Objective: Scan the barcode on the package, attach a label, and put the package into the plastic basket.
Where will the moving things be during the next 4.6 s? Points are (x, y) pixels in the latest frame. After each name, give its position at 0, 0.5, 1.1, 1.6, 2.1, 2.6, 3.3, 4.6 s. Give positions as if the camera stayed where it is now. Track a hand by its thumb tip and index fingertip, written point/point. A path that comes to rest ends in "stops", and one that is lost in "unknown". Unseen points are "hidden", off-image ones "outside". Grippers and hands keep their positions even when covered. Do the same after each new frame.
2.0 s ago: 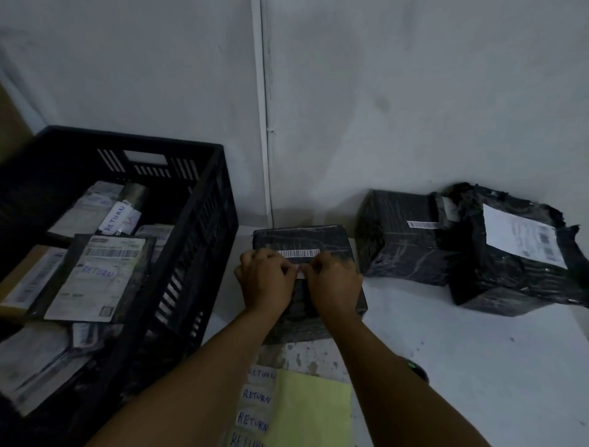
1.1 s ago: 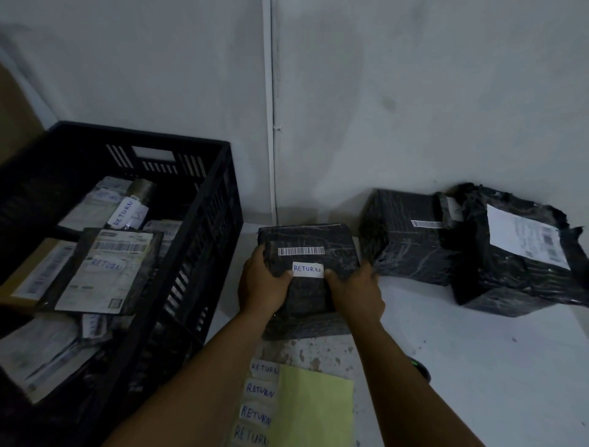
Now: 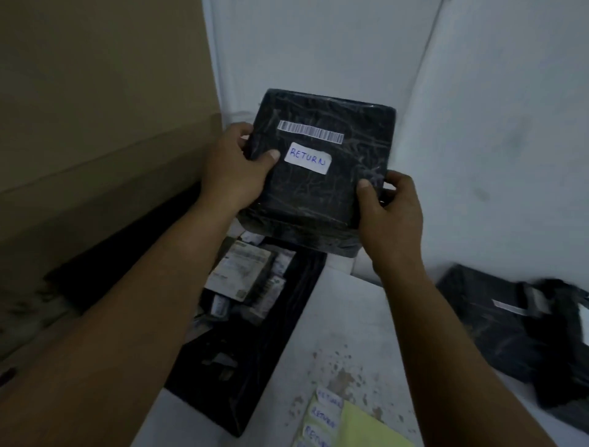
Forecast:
black plastic-wrapped box: (318, 170) (195, 249) (182, 284) (185, 288) (202, 289) stops
black mailer bag with shipping label: (571, 332) (571, 332) (571, 332) (571, 332) (571, 332) (571, 332) outside (392, 349)
white RETURN sticker: (308, 159) (166, 233) (142, 275) (155, 277) (171, 279) hidden hidden hidden
left hand: (276, 150)/(260, 130) (153, 222)/(139, 199) (134, 268)/(137, 252) (176, 242)/(178, 228) (387, 278)/(378, 283) (502, 333)/(497, 330) (575, 363)/(575, 357) (347, 322)/(352, 316)
right hand: (366, 178)/(378, 172) (211, 256)/(246, 222) (190, 317)/(199, 263) (207, 282)/(208, 255) (414, 312)/(408, 318) outside outside (457, 364)/(462, 350)

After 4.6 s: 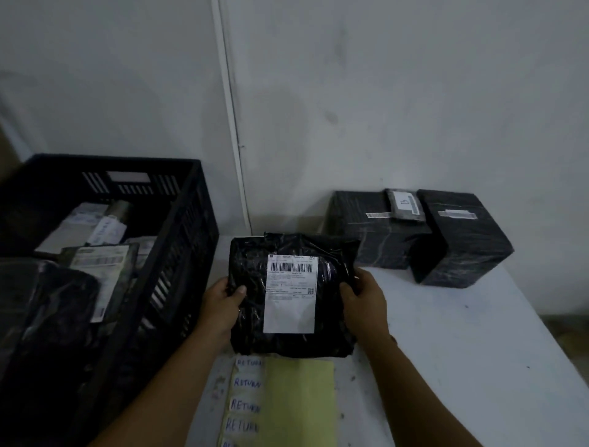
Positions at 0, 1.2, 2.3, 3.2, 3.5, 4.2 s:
black handheld barcode scanner: hidden (332, 323) (334, 318) (378, 345) (377, 344) (383, 356)
yellow label backing sheet: (282, 404) (282, 404) (282, 404) (282, 404) (282, 404) (298, 412)
white RETURN sticker: (249, 363) (249, 363) (249, 363) (249, 363) (249, 363) (238, 379)
left hand: (243, 287)/(246, 279) (245, 288)/(249, 280) (242, 292)/(247, 284) (241, 315)/(235, 299) (226, 358)/(229, 341) (238, 397)/(230, 375)
right hand: (344, 283)/(347, 269) (318, 335)/(319, 341) (321, 335)/(324, 336) (371, 355)/(382, 359) (345, 363)/(371, 345) (239, 378)/(245, 372)

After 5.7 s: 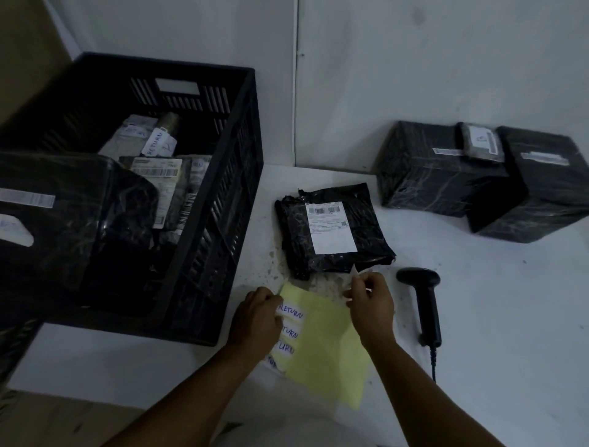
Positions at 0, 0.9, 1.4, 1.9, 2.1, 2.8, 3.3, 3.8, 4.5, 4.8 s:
black mailer bag with shipping label: (333, 230) (333, 230) (332, 229) (329, 234) (329, 235) (329, 236) (331, 226) (334, 137) (161, 99) (160, 143)
yellow label backing sheet: (318, 343) (322, 326) stops
white RETURN sticker: (357, 277) (331, 246) (331, 230) (325, 238) (326, 239) (326, 237) (327, 227) (317, 136) (131, 99) (135, 139)
left hand: (280, 313)/(281, 296) (324, 239)/(327, 238) (328, 227)/(328, 218) (321, 230)/(314, 223) (315, 225)/(308, 228) (309, 232)/(283, 222) (296, 228)/(287, 223) (263, 121)/(260, 121) (69, 91)/(72, 90) (92, 127)/(82, 116)
right hand: (358, 277)/(355, 283) (329, 259)/(339, 247) (342, 224)/(342, 224) (331, 229)/(344, 228) (342, 225)/(354, 227) (357, 227)/(384, 219) (377, 201)/(381, 202) (398, 125)/(408, 113) (194, 95)/(199, 68) (174, 144)/(190, 128)

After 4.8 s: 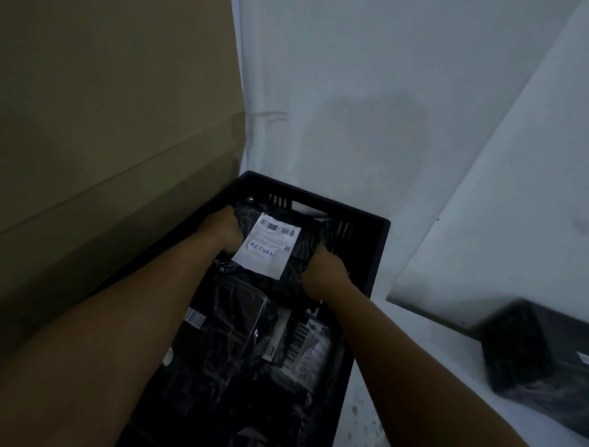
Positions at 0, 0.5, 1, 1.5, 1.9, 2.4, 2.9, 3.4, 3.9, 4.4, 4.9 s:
black mailer bag with shipping label: (274, 249) (275, 255) (262, 247) stops
small flat wrapped packet: outside outside outside outside outside outside (545, 439) (461, 440) (456, 430) (448, 422) (441, 417)
left hand: (238, 236)/(231, 221) (258, 232)/(254, 231) (435, 293)/(435, 300) (544, 371)/(541, 371) (559, 355)/(547, 353) (564, 354)/(539, 342) (512, 412)/(522, 406) (438, 439)/(437, 427) (431, 428)/(435, 418) (425, 421)/(427, 411) (416, 416)/(419, 405)
right hand: (303, 273)/(318, 257) (319, 257)/(319, 253) (489, 356)/(485, 365) outside outside outside outside outside outside outside outside

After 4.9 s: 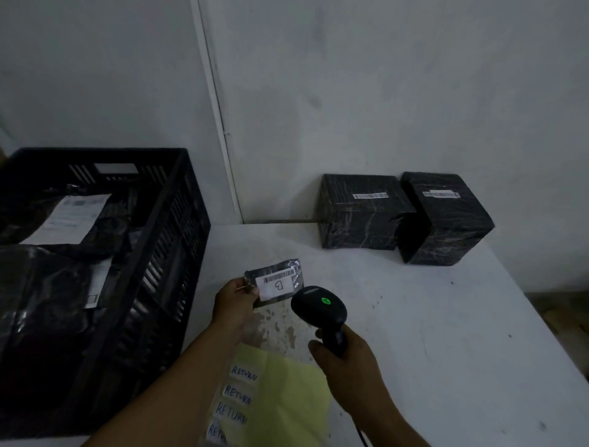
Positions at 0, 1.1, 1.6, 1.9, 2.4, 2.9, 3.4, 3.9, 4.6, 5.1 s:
small flat wrapped packet: (275, 282) (273, 309) stops
black handheld barcode scanner: (323, 315) (347, 331) (348, 331) (359, 340) stops
yellow label backing sheet: (272, 398) (272, 398) (272, 398) (263, 409) (290, 385) (293, 383) stops
white RETURN sticker: (244, 373) (244, 373) (244, 373) (244, 373) (244, 373) (251, 376) (251, 376) (251, 375) (250, 377) (252, 382)
left hand: (256, 290)/(255, 282) (255, 309)/(249, 308) (233, 323)/(239, 316) (234, 367)/(241, 348) (247, 386)/(243, 356) (248, 389)/(243, 354) (249, 394)/(247, 352) stops
right hand: (312, 342)/(318, 336) (345, 339)/(356, 338) (324, 345)/(352, 321) (264, 384)/(282, 355) (266, 365)/(270, 350) (264, 362)/(268, 364) (266, 363)/(270, 366) (268, 375)/(270, 374) (267, 375)/(270, 381) (270, 381)/(271, 385)

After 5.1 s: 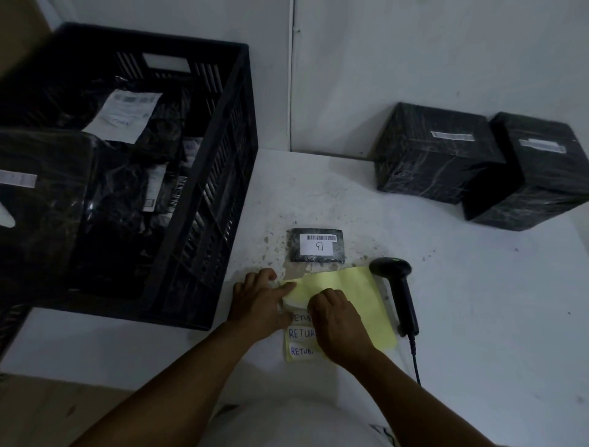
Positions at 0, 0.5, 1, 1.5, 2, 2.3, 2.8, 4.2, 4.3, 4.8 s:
small flat wrapped packet: (318, 245) (318, 245) (318, 245) (318, 245) (314, 245) (315, 246) (316, 246) (129, 81) (115, 90) (123, 124)
white RETURN sticker: (296, 308) (301, 309) (322, 278) (324, 238) (317, 237) (315, 239) (317, 240) (114, 73) (99, 82) (105, 115)
left hand: (294, 317)/(291, 280) (294, 318)/(291, 281) (303, 308)/(295, 264) (300, 253)/(286, 247) (315, 234)/(298, 234) (311, 246)/(296, 231) (314, 235)/(295, 232) (81, 58)/(77, 55) (64, 68)/(72, 75) (87, 118)/(85, 124)
right hand: (313, 310)/(313, 314) (319, 311)/(318, 313) (333, 282)/(340, 286) (336, 239)/(339, 239) (323, 236)/(326, 235) (320, 239)/(336, 228) (320, 240)/(339, 234) (163, 80)/(164, 67) (149, 90)/(147, 84) (149, 118)/(155, 117)

